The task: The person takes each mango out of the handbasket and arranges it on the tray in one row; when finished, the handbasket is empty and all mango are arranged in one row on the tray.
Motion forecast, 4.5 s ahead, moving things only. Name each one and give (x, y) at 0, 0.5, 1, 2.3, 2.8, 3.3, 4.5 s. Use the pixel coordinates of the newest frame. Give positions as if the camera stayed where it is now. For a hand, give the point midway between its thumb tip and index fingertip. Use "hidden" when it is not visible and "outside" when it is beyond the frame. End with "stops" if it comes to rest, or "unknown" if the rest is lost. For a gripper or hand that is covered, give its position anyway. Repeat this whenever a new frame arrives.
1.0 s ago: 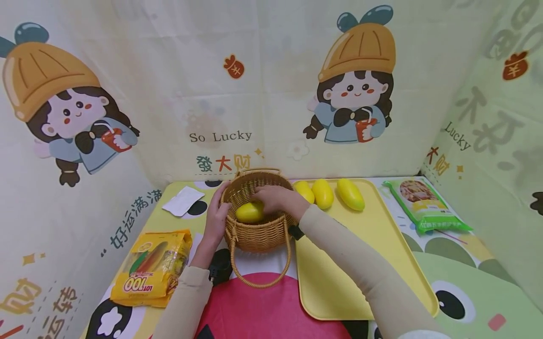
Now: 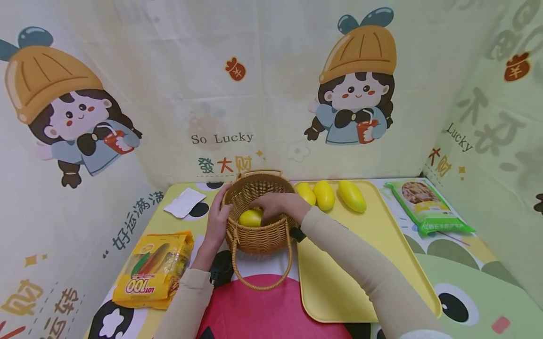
yellow mango: (251, 218) (252, 214) (249, 202) (266, 177) (288, 170) (315, 164) (366, 180)
right hand: (252, 218) (253, 214) (250, 202) (268, 177) (291, 169) (318, 164) (372, 180)

